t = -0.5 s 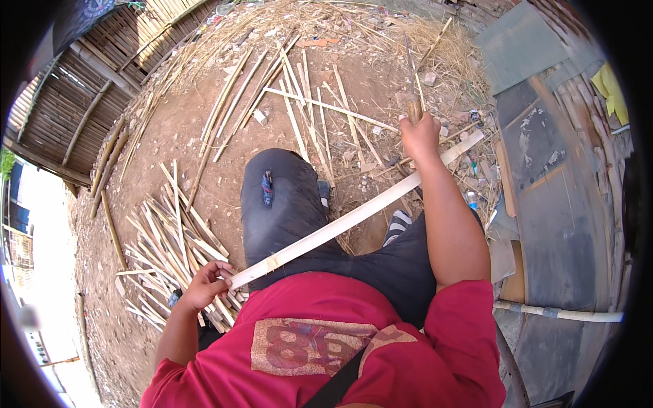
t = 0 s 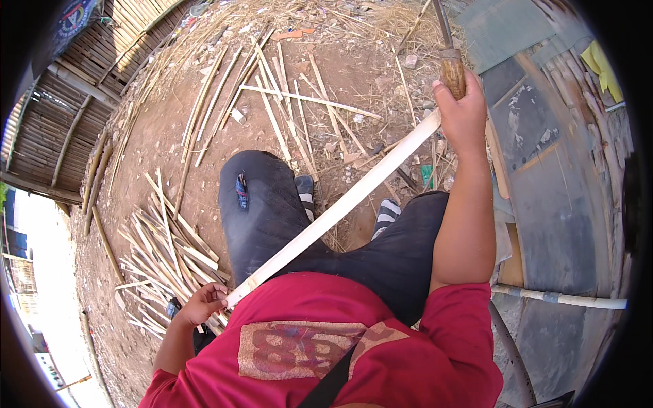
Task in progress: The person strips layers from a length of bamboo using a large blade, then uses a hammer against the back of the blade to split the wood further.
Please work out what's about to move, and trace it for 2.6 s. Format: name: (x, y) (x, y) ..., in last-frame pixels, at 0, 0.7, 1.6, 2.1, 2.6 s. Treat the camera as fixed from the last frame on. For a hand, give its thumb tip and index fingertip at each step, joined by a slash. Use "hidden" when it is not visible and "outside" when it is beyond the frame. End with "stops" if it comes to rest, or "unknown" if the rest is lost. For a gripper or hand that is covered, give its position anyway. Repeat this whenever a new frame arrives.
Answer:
long pale bamboo strip: (342, 206) (350, 183) (359, 176) (339, 165) (318, 142)
machete with wooden handle: (447, 43) (495, 63) (474, 55) (462, 48) (310, 155)
left hand: (225, 303)/(226, 290) (228, 303)/(228, 293) (242, 294)/(235, 287) (245, 292)/(230, 291) (252, 266)/(240, 270)
right hand: (437, 84)/(445, 74) (465, 84)/(472, 87) (442, 83)/(451, 85) (443, 83)/(449, 86) (376, 154)/(373, 141)

